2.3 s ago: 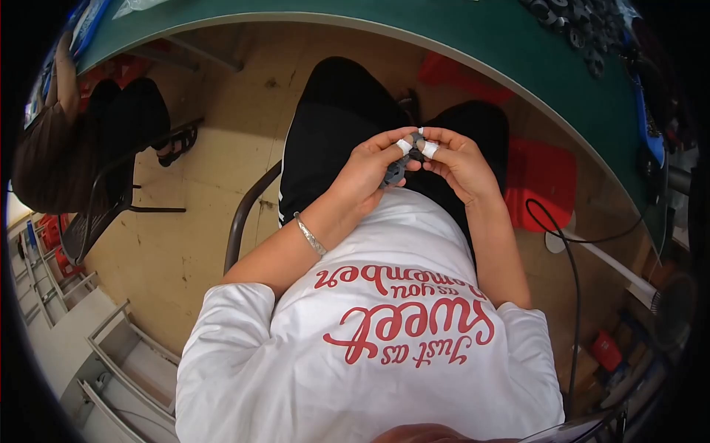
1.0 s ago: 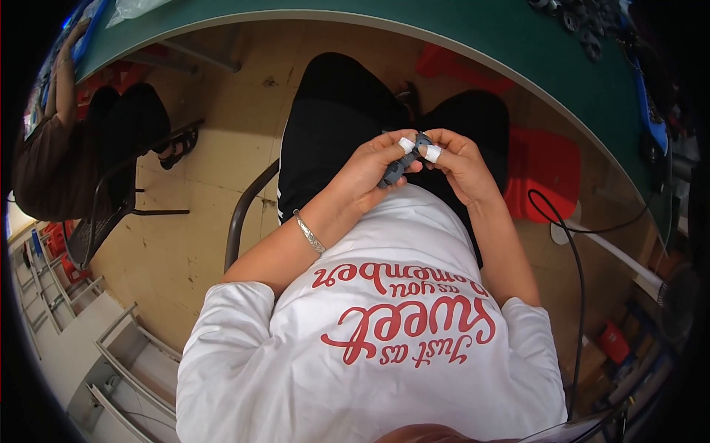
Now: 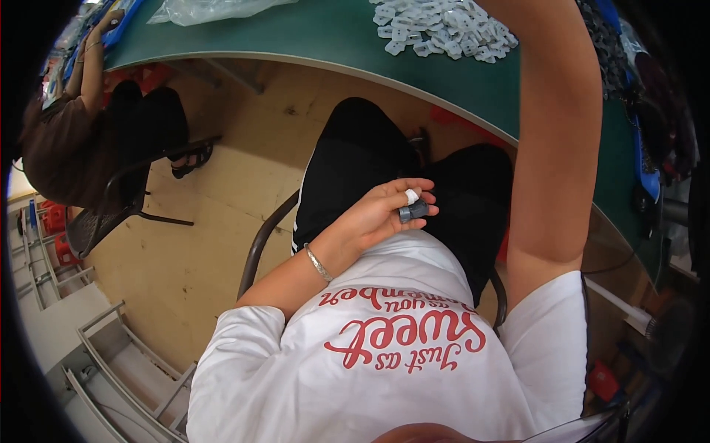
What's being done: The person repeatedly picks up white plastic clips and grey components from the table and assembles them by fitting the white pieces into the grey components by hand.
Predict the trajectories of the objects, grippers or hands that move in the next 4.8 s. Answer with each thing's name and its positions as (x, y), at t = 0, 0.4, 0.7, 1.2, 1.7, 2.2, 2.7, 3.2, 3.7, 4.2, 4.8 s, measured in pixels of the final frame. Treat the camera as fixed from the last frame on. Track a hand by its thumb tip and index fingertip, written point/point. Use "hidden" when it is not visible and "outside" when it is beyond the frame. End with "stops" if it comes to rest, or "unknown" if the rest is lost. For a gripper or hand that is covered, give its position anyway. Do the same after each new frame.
grey plastic ring component: hidden hidden (419, 190) (429, 181) (440, 193) (442, 192) (442, 187) (439, 185) (437, 195) stops
white plastic clip: hidden hidden hidden (461, 173) (454, 181) (447, 188) (445, 185) (440, 183) (438, 191) (439, 196) (442, 197)
left hand: (416, 189)/(429, 184) (416, 179)/(430, 181) (415, 170)/(434, 177) (417, 164)/(441, 173) (431, 182)/(440, 177) (432, 187)/(440, 180) (433, 188)/(437, 176) (431, 189)/(434, 175) (429, 197)/(435, 186) (430, 196)/(434, 189) (434, 197)/(438, 191)
right hand: outside (459, 55)/(456, 41) (491, 57)/(490, 44) (471, 173)/(460, 157) (460, 192)/(455, 180) (455, 196)/(455, 183) (456, 191)/(457, 180) (448, 188)/(449, 177) (446, 199)/(442, 187) (441, 201)/(438, 185) (444, 200)/(447, 186)

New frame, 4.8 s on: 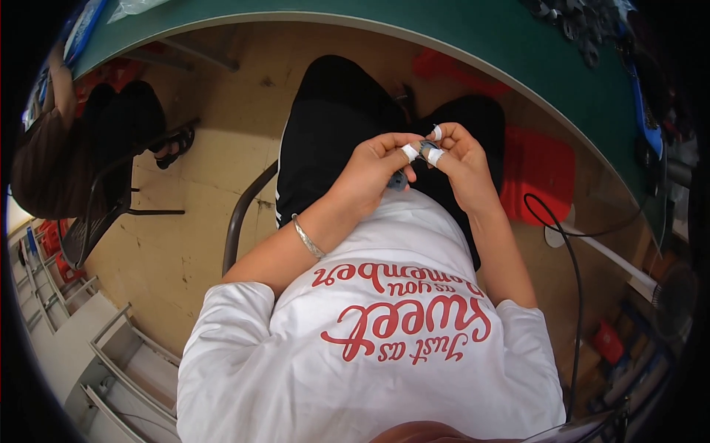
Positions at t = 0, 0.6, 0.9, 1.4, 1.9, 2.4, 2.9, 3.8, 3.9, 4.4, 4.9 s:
handful of grey plastic components: (396, 179) (298, 34) outside (396, 128) (406, 132) (400, 130) (393, 134) (387, 141) (388, 143) (387, 151) (384, 156)
grey plastic ring component: hidden hidden hidden (404, 121) (417, 124) (423, 124) (425, 124) (414, 138) (415, 141) (411, 151) (409, 157)
white plastic clip: hidden hidden hidden hidden (442, 72) (435, 118) (428, 121) (415, 136) (416, 140) (412, 149) (409, 155)

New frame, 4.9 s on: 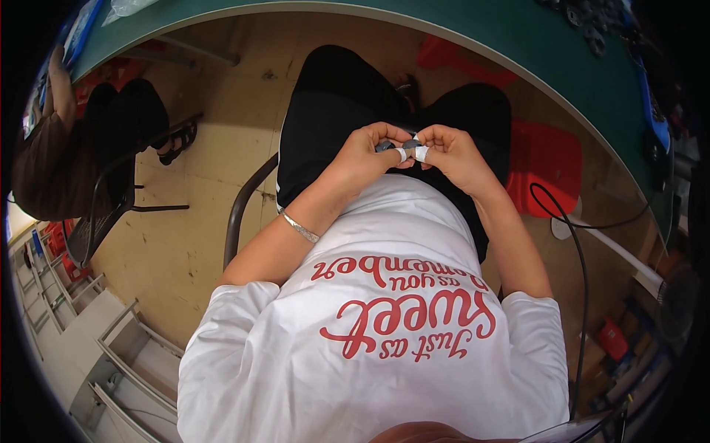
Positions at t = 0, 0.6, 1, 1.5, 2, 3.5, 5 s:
handful of grey plastic components: (384, 145) (388, 167) (389, 157) (392, 144) (394, 131) (406, 134) (410, 142)
white plastic clip: hidden hidden hidden hidden (424, 114) (411, 131) (413, 139)
left hand: (406, 152)/(410, 141) (410, 148)/(415, 147) outside (391, 50)/(410, 36) (394, 108)/(417, 99) (402, 128)/(410, 117) (403, 138)/(407, 139)
right hand: (416, 152)/(414, 146) (421, 162)/(420, 142) (455, 45)/outside outside (440, 122)/(437, 106) (423, 133)/(424, 119) (419, 146)/(411, 140)

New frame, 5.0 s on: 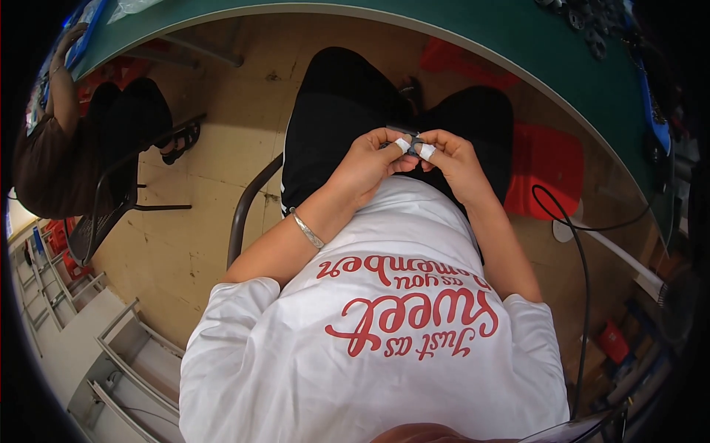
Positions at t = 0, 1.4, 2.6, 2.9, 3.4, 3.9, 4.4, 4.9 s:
left hand: (405, 142)/(409, 143) outside (406, 127)/(418, 118) (412, 130)/(426, 128) (409, 133)/(419, 124) (414, 134)/(417, 122) stops
right hand: (421, 150)/(413, 144) (530, 25)/(528, 15) (438, 133)/(431, 123) (444, 136)/(437, 123) (445, 142)/(438, 132) (441, 138)/(444, 124) (433, 133)/(435, 124) (425, 134)/(421, 126)

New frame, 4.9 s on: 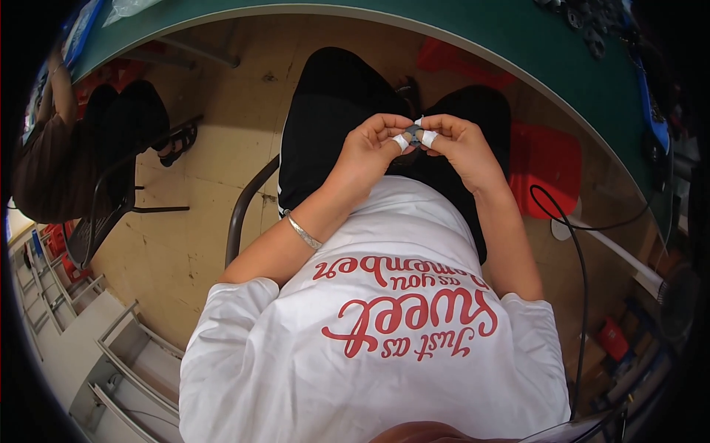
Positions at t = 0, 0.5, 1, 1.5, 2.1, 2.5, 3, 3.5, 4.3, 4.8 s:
grey plastic ring component: (414, 135) (413, 150) (409, 145) (421, 151) (419, 143) (416, 147) hidden hidden hidden hidden
left hand: (407, 138)/(410, 123) (404, 152)/(412, 142) (401, 140)/(407, 134) (411, 152)/(411, 125) (410, 158)/(421, 111) (404, 158)/(425, 119) unknown
right hand: (422, 134)/(419, 126) (424, 157)/(421, 149) (420, 156)/(420, 133) (422, 160)/(420, 127) (433, 144)/(424, 118) (426, 143)/(420, 118) (517, 104)/(527, 83) (559, 73)/(564, 67) (594, 73)/(602, 65) (583, 57)/(591, 49)

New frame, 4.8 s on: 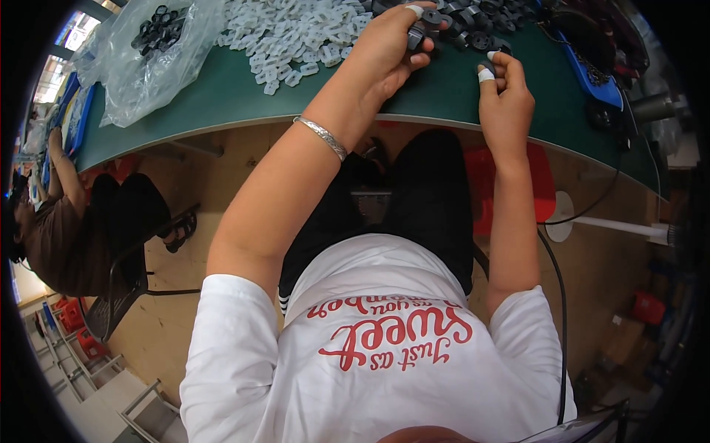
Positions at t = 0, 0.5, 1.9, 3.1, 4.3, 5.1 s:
handful of grey plastic components: (422, 31) (382, 175) (334, 201) (348, 201) (348, 208) (352, 218)
white plastic clip: hidden hidden (344, 64) (355, 186) (358, 192) (361, 202)
left hand: (424, 15)/(435, 13) (387, 129)/(405, 142) (326, 183)/(339, 172) (346, 191)/(351, 178) (348, 196)/(354, 184) (351, 199)/(357, 196)
right hand: (486, 72)/(492, 60) (414, 143)/(407, 116) (343, 70)/(341, 57) (375, 189)/(365, 177) (365, 192)/(361, 187) (366, 202)/(361, 193)

